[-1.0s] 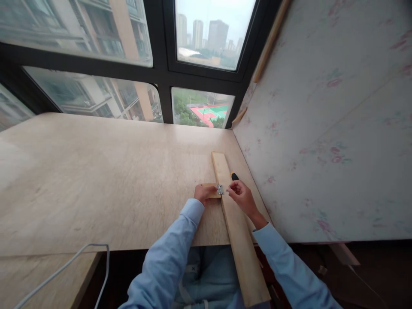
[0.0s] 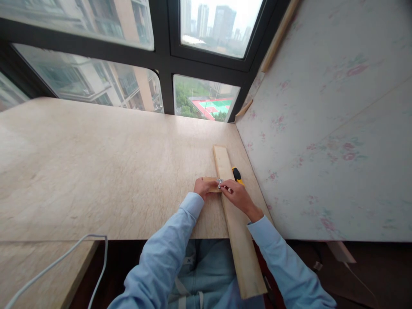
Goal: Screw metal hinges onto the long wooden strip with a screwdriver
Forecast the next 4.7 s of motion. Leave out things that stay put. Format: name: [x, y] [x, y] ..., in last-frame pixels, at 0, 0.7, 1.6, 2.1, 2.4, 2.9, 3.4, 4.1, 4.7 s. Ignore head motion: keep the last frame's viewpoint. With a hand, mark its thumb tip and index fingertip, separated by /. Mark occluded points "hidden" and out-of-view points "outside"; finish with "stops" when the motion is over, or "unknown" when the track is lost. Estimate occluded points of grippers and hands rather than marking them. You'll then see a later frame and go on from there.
black and yellow screwdriver: [239, 179] [239, 179] [248, 174] [247, 168] [244, 170] [242, 172] [239, 174] stops
right hand: [222, 187]/[218, 188] [220, 187]/[223, 191] [249, 175]/[246, 175] [243, 174]/[243, 167] [241, 175]/[241, 168] [235, 176]/[242, 170] [239, 176]/[242, 160] [233, 175]/[245, 157] [232, 175]/[247, 157]

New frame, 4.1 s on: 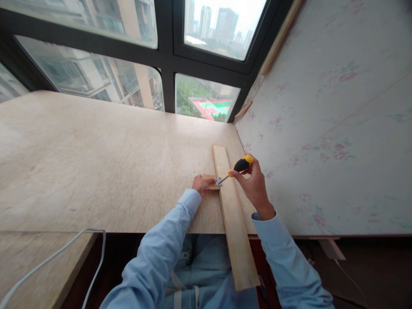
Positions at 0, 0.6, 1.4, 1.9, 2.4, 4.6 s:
right hand: [231, 172]/[243, 155] [230, 172]/[245, 155] [228, 173]/[240, 156] [228, 173]/[242, 156] [227, 173]/[241, 156] [232, 169]/[239, 168]

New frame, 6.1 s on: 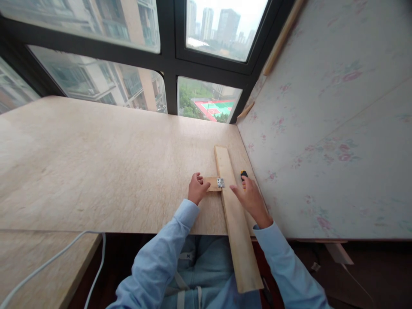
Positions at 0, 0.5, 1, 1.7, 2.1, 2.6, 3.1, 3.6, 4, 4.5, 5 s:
long wooden strip: [235, 212] [234, 211] [241, 200] [242, 196] stops
small wooden block with metal hinge: [212, 185] [213, 184] [221, 173] [221, 172] [220, 173] [220, 173] [220, 173] [220, 173] [220, 173] [222, 171] [231, 161]
left hand: [209, 184]/[201, 173] [209, 190]/[210, 172] [217, 182]/[217, 164] [219, 180]/[218, 166] [210, 179]/[207, 168] [182, 183]/[183, 181] [181, 181]/[183, 180] [178, 182]/[172, 169] [200, 185]/[198, 171] [220, 181]/[221, 160] [233, 172]/[229, 145]
right hand: [232, 186]/[241, 177] [224, 200]/[235, 182] [231, 188]/[238, 174] [231, 187]/[238, 176] [224, 207]/[225, 193] [187, 191]/[188, 202] [189, 195]/[192, 208] [198, 193]/[198, 182] [206, 225]/[202, 225] [239, 196]/[234, 195] [238, 197]/[234, 197]

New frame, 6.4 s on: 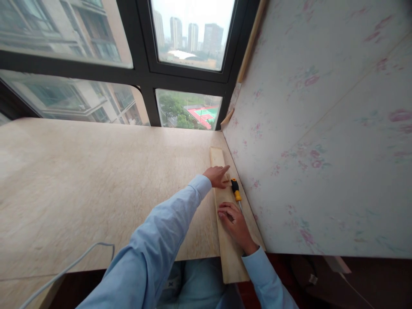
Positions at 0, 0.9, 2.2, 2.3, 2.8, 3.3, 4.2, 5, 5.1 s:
small wooden block with metal hinge: [226, 178] [205, 183] stops
left hand: [224, 187]/[229, 169] [203, 192]/[203, 177] [144, 198]/[148, 198] [142, 198]/[146, 198] [140, 198]/[142, 207] [140, 205]/[133, 214] [140, 198]/[133, 214] stops
right hand: [221, 212]/[217, 212] [218, 221]/[225, 203] [169, 202]/[171, 205] [170, 203]/[171, 206] [171, 202]/[174, 213] [174, 204]/[170, 204] [180, 204]/[177, 203] [234, 186]/[239, 203] [238, 183]/[243, 199]

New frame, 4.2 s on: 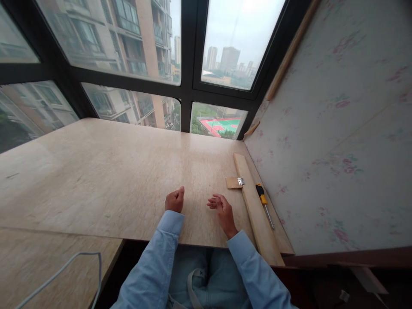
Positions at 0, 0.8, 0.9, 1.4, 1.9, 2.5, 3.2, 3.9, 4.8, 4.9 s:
long wooden strip: [254, 204] [254, 204] [254, 204] [254, 204] [254, 204] [254, 204] [256, 205] [251, 204] [166, 217] [158, 218]
small wooden block with metal hinge: [233, 183] [233, 183] [233, 183] [233, 183] [233, 183] [233, 183] [232, 183] [227, 183] [141, 191] [131, 192]
left hand: [183, 188]/[176, 200] [183, 187]/[176, 199] [183, 187]/[176, 199] [184, 188]/[177, 199] [183, 188]/[177, 199] [183, 188]/[176, 199] [183, 188]/[176, 199] [183, 189]/[176, 199] [156, 185]/[157, 183] [150, 187]/[149, 185]
right hand: [217, 196]/[212, 196] [268, 185]/[270, 202] [271, 183]/[274, 199] [254, 178]/[257, 180] [249, 184]/[250, 176] [250, 189]/[252, 181] [240, 191]/[251, 180] [237, 188]/[247, 177] [157, 193]/[171, 176] [150, 194]/[163, 178]

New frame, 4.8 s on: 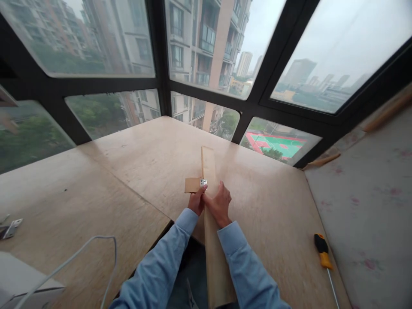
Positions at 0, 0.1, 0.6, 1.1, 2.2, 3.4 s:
long wooden strip: [214, 219] [207, 217] [191, 204] [188, 202] [190, 206] [193, 206]
small wooden block with metal hinge: [193, 185] [186, 183] [175, 177] stops
left hand: [207, 185]/[207, 183] [202, 185]/[200, 182] [192, 182]/[191, 180] [189, 181]/[189, 178] [185, 178]/[187, 176] [185, 176]/[188, 178]
right hand: [205, 192]/[220, 181] [199, 190]/[212, 180] [188, 189]/[200, 176] [189, 176]/[187, 172] [186, 174]/[185, 177] [184, 175]/[184, 176]

